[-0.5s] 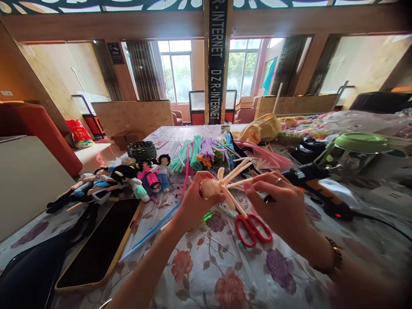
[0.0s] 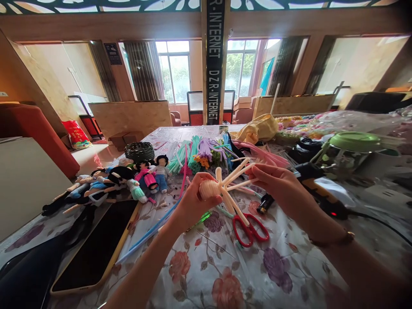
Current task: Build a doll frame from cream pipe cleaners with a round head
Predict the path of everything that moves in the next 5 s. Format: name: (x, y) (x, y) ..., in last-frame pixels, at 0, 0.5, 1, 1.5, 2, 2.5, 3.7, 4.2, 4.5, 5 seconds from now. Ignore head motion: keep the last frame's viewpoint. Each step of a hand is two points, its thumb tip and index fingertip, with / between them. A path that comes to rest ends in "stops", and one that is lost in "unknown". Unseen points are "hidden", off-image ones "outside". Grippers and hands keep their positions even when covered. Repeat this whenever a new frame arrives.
left hand: (225, 196)/(213, 182) (225, 197)/(214, 183) (225, 198)/(217, 183) (226, 200)/(222, 183) (226, 201)/(224, 183) (226, 202)/(225, 184) (227, 199)/(222, 185) (225, 200)/(223, 180) (227, 201)/(226, 182) (227, 202)/(229, 183)
right hand: (251, 168)/(244, 169) (252, 168)/(249, 166) (250, 172)/(248, 170) (249, 171)/(247, 170) (247, 173)/(245, 173) (246, 175)/(244, 176) (241, 178)/(239, 180) (233, 194)/(228, 188) (230, 200)/(226, 192) (230, 202)/(224, 192)

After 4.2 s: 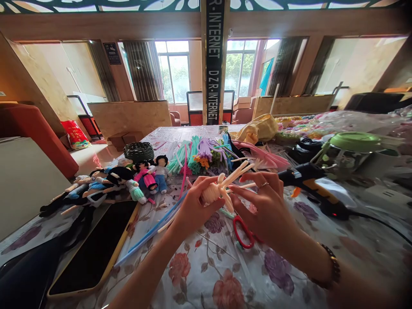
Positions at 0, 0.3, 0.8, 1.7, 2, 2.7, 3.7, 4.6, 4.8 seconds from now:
left hand: (225, 200)/(224, 181) (228, 202)/(226, 182) (228, 203)/(229, 183) (227, 203)/(230, 182) (228, 202)/(226, 181) (227, 205)/(229, 183) (229, 206)/(234, 188) (232, 205)/(233, 189) (233, 203)/(230, 184)
right hand: (234, 195)/(229, 189) (230, 200)/(226, 193) (230, 203)/(225, 192) (229, 205)/(223, 194) (229, 203)/(226, 190) (228, 205)/(228, 192) (225, 210)/(225, 198) (228, 209)/(226, 195) (233, 203)/(234, 194)

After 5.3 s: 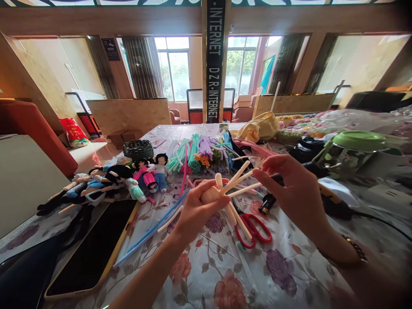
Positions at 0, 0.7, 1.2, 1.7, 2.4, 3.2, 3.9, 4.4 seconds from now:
cream pipe cleaner doll frame with round head: (222, 192) (222, 196) (223, 200) (223, 200) (222, 201) (223, 203) (227, 209) (230, 215)
left hand: (231, 198)/(228, 184) (228, 190)/(231, 185) (231, 193)/(234, 187) (231, 193)/(234, 190) (234, 199)/(231, 194) (238, 203)/(235, 197) (241, 210)/(237, 204) (238, 210)/(237, 209)
right hand: (256, 171)/(264, 169) (255, 176)/(274, 167) (255, 178)/(274, 166) (256, 178)/(275, 164) (250, 185)/(269, 169) (245, 195)/(262, 176) (242, 198)/(258, 177) (243, 195)/(259, 173)

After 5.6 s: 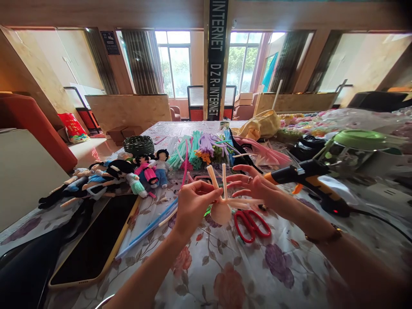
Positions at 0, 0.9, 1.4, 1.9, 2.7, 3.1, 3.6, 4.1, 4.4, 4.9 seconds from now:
cream pipe cleaner doll frame with round head: (223, 200) (220, 197) (221, 198) (221, 199) (228, 204) (228, 205) (228, 205) (230, 206) (231, 207) (232, 209)
left hand: (224, 189)/(219, 192) (220, 195)/(218, 190) (222, 198)/(223, 191) (224, 199)/(224, 194) (228, 203)/(235, 200) (228, 203)/(233, 201) (227, 206)/(232, 202) (228, 207)/(233, 198) stops
right hand: (251, 179)/(233, 171) (228, 199)/(231, 178) (225, 200)/(233, 180) (226, 202)/(232, 179) (234, 191)/(233, 171) (238, 189)/(238, 169) (242, 202)/(238, 177) (242, 207)/(237, 188) (238, 194)/(235, 186) (236, 208)/(238, 205)

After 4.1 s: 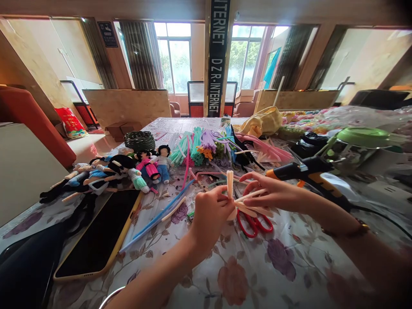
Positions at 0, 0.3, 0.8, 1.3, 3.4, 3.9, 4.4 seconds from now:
left hand: (231, 202)/(236, 193) (231, 202)/(237, 191) (232, 203)/(238, 191) (234, 203)/(239, 193) (234, 202)/(240, 198) (238, 201)/(240, 202) (239, 201)/(243, 201)
right hand: (246, 202)/(240, 184) (242, 189)/(237, 182) (239, 203)/(241, 200) (241, 203)/(246, 205) (244, 199)/(251, 199) (253, 202)/(258, 196) (252, 196)/(260, 200)

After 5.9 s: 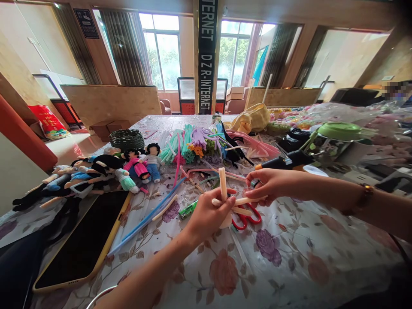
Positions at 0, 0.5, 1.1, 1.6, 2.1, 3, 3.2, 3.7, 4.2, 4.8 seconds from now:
cream pipe cleaner doll frame with round head: (227, 203) (226, 204) (226, 203) (225, 198) (219, 193) (203, 187) stops
left hand: (238, 198)/(237, 197) (241, 199)/(237, 192) (235, 197)/(233, 198) (232, 194)/(233, 179) (229, 190)/(224, 176) (214, 176)/(203, 169) (215, 177)/(204, 170) (216, 178)/(206, 171) (214, 179)/(208, 172) (212, 178)/(207, 173)
right hand: (245, 198)/(249, 190) (241, 199)/(248, 187) (243, 195)/(246, 182) (242, 192)/(248, 175) (235, 189)/(241, 171) (223, 167)/(233, 163) (223, 170)/(234, 162) (224, 171)/(232, 161) (225, 170)/(237, 161) (228, 167)/(239, 159)

